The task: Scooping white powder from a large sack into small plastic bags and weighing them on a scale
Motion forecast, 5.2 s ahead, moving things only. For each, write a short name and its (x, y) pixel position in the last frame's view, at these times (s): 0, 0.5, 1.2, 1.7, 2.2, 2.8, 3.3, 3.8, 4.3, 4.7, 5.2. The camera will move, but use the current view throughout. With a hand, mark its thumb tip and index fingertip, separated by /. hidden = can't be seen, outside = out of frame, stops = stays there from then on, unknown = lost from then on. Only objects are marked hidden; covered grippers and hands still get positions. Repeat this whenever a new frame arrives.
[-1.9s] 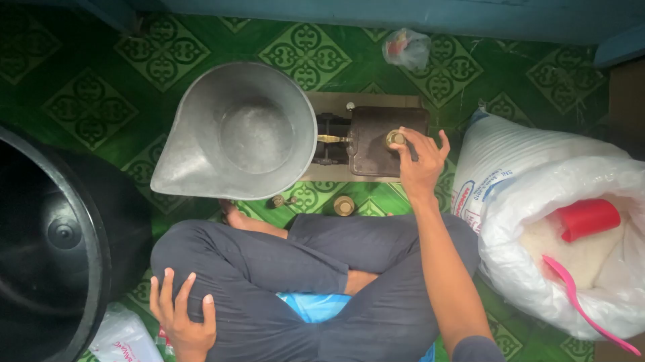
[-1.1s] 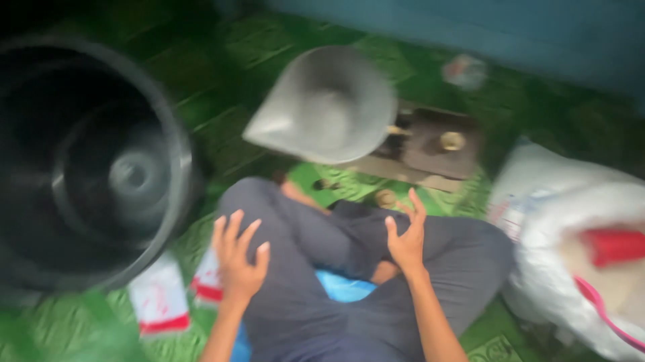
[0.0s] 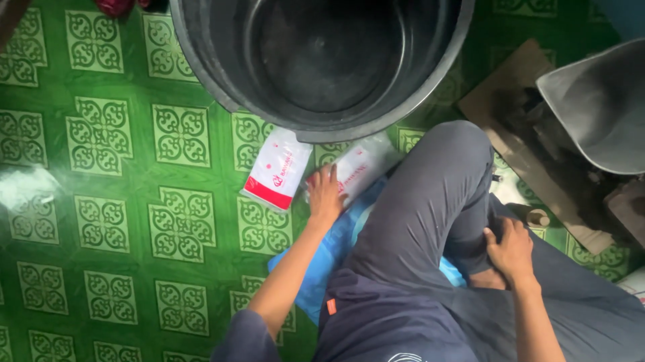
small clear plastic bag: hidden hidden hidden hidden hidden hidden hidden (480, 246) (591, 216) (636, 222) (631, 268)
red-and-white pack of plastic bags: (353, 171) (301, 190) (282, 211) stops
red-and-white pack of plastic bags: hidden (349, 180) (353, 173) (404, 202) (464, 230) (455, 262) (450, 247) (443, 238) (388, 204) (349, 184) (348, 188)
left hand: (346, 196)/(334, 165) (283, 219)/(274, 195) (341, 183)/(333, 175) (366, 218)/(362, 224) (410, 226)/(405, 210) (428, 242)/(420, 225) (435, 240)/(424, 222) (445, 236)/(442, 212) (370, 197)/(360, 187) (347, 184)/(340, 164) (635, 319)/(624, 281)
right hand: (487, 231)/(500, 219) (490, 233)/(499, 220) (489, 233)/(496, 223) (483, 237)/(488, 214) (520, 230)/(522, 236) (514, 303)/(461, 268) (432, 257)/(458, 265) (495, 261)/(507, 262) outside outside (596, 300)/(605, 296)

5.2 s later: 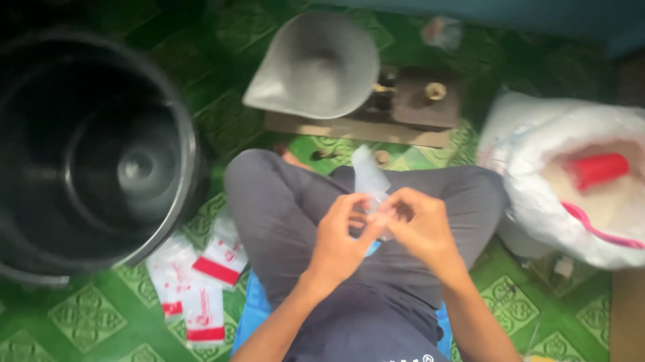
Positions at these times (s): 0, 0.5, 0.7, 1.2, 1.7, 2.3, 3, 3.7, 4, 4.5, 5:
pink plastic spoon: (593, 228) (593, 228) (593, 228) (593, 228) (593, 228) (593, 228) (581, 225) (574, 188) (571, 187) (623, 200) (638, 210)
small clear plastic bag: (371, 183) (478, 225) (491, 210) (515, 178) (519, 160) (502, 174) (531, 193) (544, 191) (551, 189) (572, 168) (580, 162)
left hand: (384, 220)/(369, 197) (486, 224)/(479, 210) (486, 214)/(485, 203) (491, 178)/(499, 177) (506, 174)/(516, 168) (498, 201)/(519, 190) (510, 199)/(533, 186) (526, 192)/(553, 186) (537, 189)/(557, 178) (578, 177)/(582, 158) (583, 177)/(592, 159)
right hand: (382, 216)/(382, 210) (480, 219)/(477, 215) (494, 213)/(493, 209) (527, 196)/(537, 191) (511, 199)/(514, 189) (520, 201)/(523, 182) (581, 250)/(575, 247) (579, 217)/(570, 197) (583, 193)/(566, 187) (632, 219)/(634, 210) outside

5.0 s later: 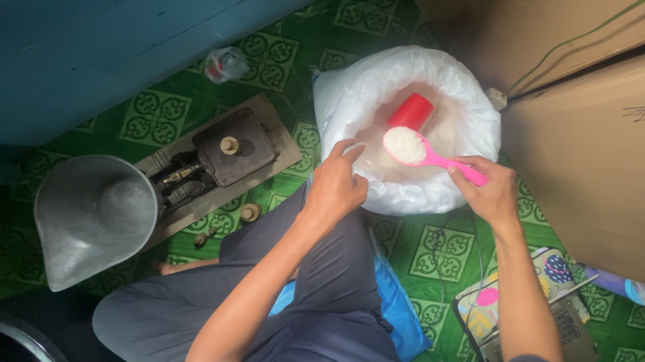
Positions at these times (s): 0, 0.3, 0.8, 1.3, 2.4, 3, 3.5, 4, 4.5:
pink plastic spoon: (434, 159) (456, 159) (445, 163) (432, 159) (390, 184) (409, 190) (446, 188) (441, 172) (397, 153)
small clear plastic bag: (350, 163) (322, 177) (327, 180) (328, 181) (325, 189) (320, 193) (321, 190) (350, 185) (355, 183)
left hand: (355, 179)/(362, 149) (360, 175)/(369, 141) (377, 177)/(384, 140) (384, 180)/(387, 141) (364, 197)/(376, 169) (348, 200)/(360, 190) (347, 196)/(363, 165) (345, 202)/(356, 165) (350, 197)/(359, 161)
right hand: (452, 168)/(451, 158) (480, 168)/(481, 158) (469, 168)/(466, 156) (454, 162)/(447, 149) (397, 193)/(415, 187) (427, 191)/(427, 178) (473, 193)/(470, 185) (447, 183)/(446, 174) (396, 161)/(396, 152)

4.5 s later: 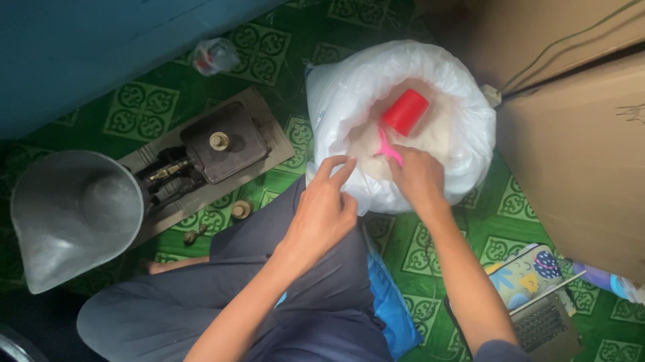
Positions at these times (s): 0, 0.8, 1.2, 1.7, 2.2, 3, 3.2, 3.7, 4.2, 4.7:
pink plastic spoon: (391, 152) (451, 161) (463, 172) (446, 167) (428, 165) (444, 170) (471, 176) (395, 159) (393, 161) (390, 164)
small clear plastic bag: (349, 184) (362, 167) (372, 165) (375, 167) (376, 169) (363, 168) (355, 170) (333, 178) (270, 224) (71, 290)
left hand: (343, 199)/(354, 161) (363, 178)/(372, 147) (373, 175)/(379, 142) (375, 178)/(384, 144) (376, 181)/(383, 145) (365, 182)/(372, 144) (357, 184)/(366, 144) (330, 201)/(337, 153) (259, 247)/(268, 188) (31, 321)/(42, 295)
right hand: (390, 160)/(391, 151) (470, 172)/(471, 163) (488, 178)/(487, 164) (472, 173)/(465, 159) (446, 167)/(439, 156) (457, 177)/(463, 167) (496, 185)/(492, 174) (403, 173)/(403, 170) (326, 182)/(323, 164) (92, 240)/(91, 234)

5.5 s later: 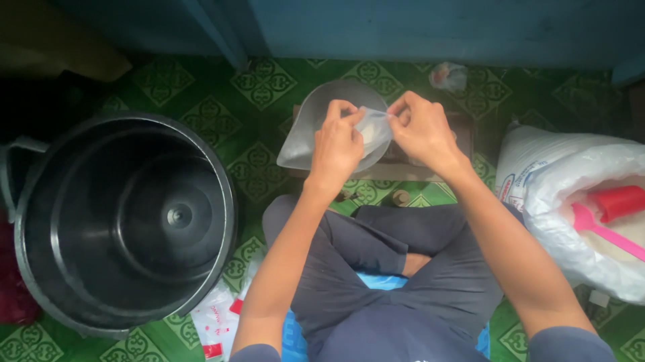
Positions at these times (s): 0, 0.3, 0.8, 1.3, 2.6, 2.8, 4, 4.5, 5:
pink plastic spoon: (603, 231) (603, 231) (603, 231) (603, 231) (603, 231) (603, 231) (622, 223) (631, 228) (605, 210)
left hand: (352, 134)/(363, 114) (371, 142)/(376, 120) (380, 142)/(383, 118) (377, 146)/(371, 115) (397, 145)/(397, 138) (429, 206)/(427, 207) unknown
right hand: (393, 119)/(392, 116) (401, 126)/(402, 123) (394, 125)/(403, 112) (397, 111)/(392, 113) (436, 143)/(435, 124) (511, 163)/(517, 143) (630, 255)/(615, 246) (643, 260)/(631, 245) (609, 245)/(601, 224)

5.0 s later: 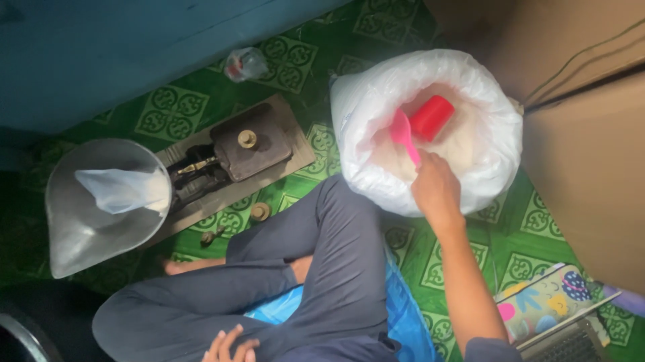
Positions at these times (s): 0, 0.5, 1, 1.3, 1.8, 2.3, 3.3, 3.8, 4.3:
pink plastic spoon: (408, 144) (410, 154) (434, 170) (429, 174) (438, 170) (438, 172) (172, 175) (115, 173) (100, 178)
left hand: (250, 337)/(253, 333) (271, 286)/(260, 278) (294, 266)/(261, 248) (293, 268)/(262, 249) (293, 269)/(263, 248) (293, 269)/(264, 248) (163, 288)/(150, 271) (132, 214)/(59, 176) (124, 213)/(63, 177)
right hand: (429, 174)/(417, 155) (446, 182)/(421, 158) (457, 189)/(452, 179) (450, 188)/(445, 184) (447, 187)/(450, 176) (452, 189)/(457, 178) (200, 182)/(193, 164) (136, 176)/(127, 161) (118, 178)/(115, 163)

